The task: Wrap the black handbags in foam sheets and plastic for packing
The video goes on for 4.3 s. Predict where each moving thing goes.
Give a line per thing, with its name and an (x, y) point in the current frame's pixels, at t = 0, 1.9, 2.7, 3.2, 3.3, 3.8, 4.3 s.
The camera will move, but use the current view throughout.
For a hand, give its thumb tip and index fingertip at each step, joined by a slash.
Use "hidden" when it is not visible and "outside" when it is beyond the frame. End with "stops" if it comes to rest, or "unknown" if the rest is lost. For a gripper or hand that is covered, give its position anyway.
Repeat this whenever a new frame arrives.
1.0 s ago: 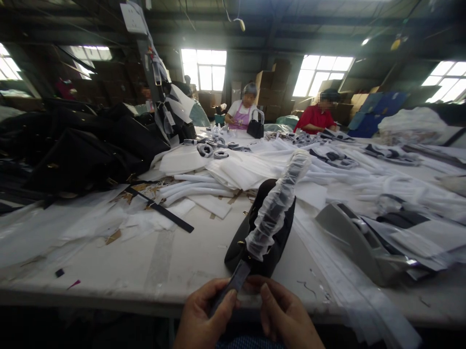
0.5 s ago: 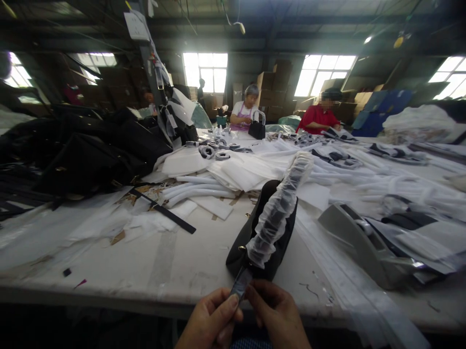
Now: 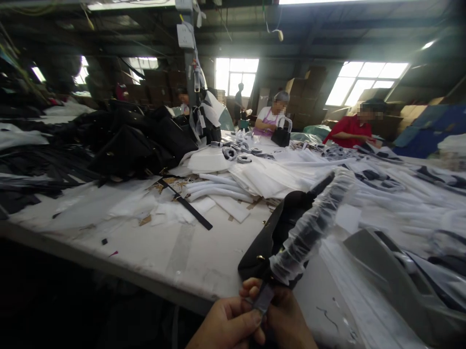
black handbag: (280, 240) (290, 249) (291, 222) (277, 235) (278, 233) (256, 211) (256, 211)
left hand: (262, 307)/(260, 335) (268, 226)/(264, 211) (263, 280)/(262, 230) (233, 260)/(255, 245) (239, 266)/(264, 238) (239, 261)/(263, 258) (252, 281)/(268, 261)

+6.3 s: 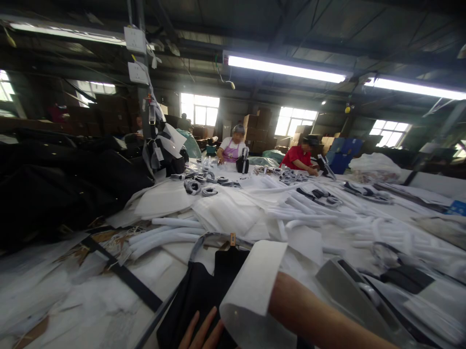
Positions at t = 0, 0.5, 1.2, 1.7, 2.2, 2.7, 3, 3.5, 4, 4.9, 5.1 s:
thin white foam sheet: hidden (232, 284) (234, 308) (241, 307) (227, 311) (235, 306) (236, 309) (232, 311) stops

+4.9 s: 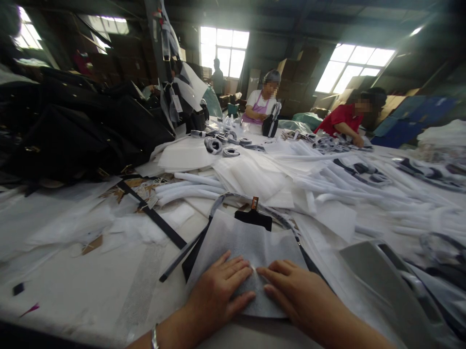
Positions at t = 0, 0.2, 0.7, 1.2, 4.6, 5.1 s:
thin white foam sheet: (249, 265) (247, 264) (249, 267) (252, 267) (253, 240) (258, 244)
left hand: (253, 294)/(255, 272) (254, 295)/(255, 271) (254, 295)/(256, 272) (253, 296)/(257, 273) (244, 227)/(234, 237) (249, 237)/(252, 240)
right hand: (268, 286)/(257, 277) (262, 279)/(259, 274) (263, 286)/(253, 267) (264, 287)/(254, 265) unknown

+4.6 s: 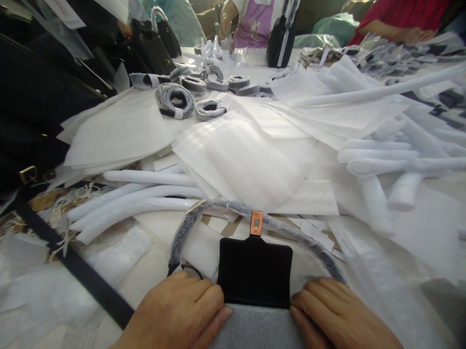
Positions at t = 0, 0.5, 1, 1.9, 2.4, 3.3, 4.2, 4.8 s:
black handbag: (253, 320) (253, 320) (253, 320) (253, 320) (253, 320) (257, 333) (255, 348) outside
thin white foam sheet: (253, 330) (264, 332) outside outside outside outside outside outside
left hand: (231, 304)/(213, 315) (242, 338)/(252, 315) outside/(255, 326) outside/(258, 338) outside/(257, 342) outside/(259, 342) outside outside

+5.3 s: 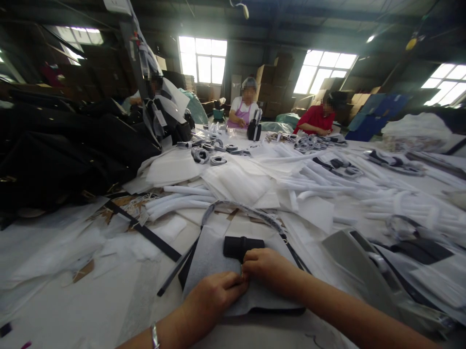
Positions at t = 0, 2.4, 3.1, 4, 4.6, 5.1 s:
white foam tube: hidden (322, 212) outside hidden hidden hidden
right hand: (244, 274)/(243, 281) (325, 217)/(320, 208) outside (298, 322)/(283, 308) (300, 317)/(280, 297) (302, 321)/(280, 300)

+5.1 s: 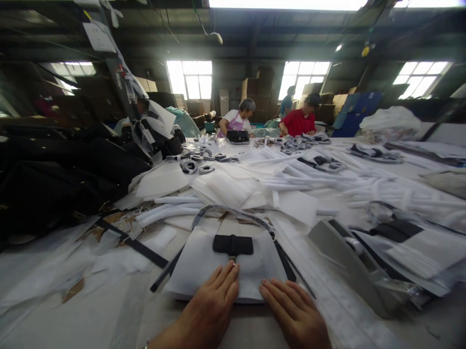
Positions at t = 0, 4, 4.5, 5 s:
small rectangular white foam pad: hidden (264, 195) (234, 259) (233, 267)
right hand: (280, 308)/(262, 292) (287, 192)/(277, 188) (255, 265)/(244, 250) (245, 286)/(234, 256)

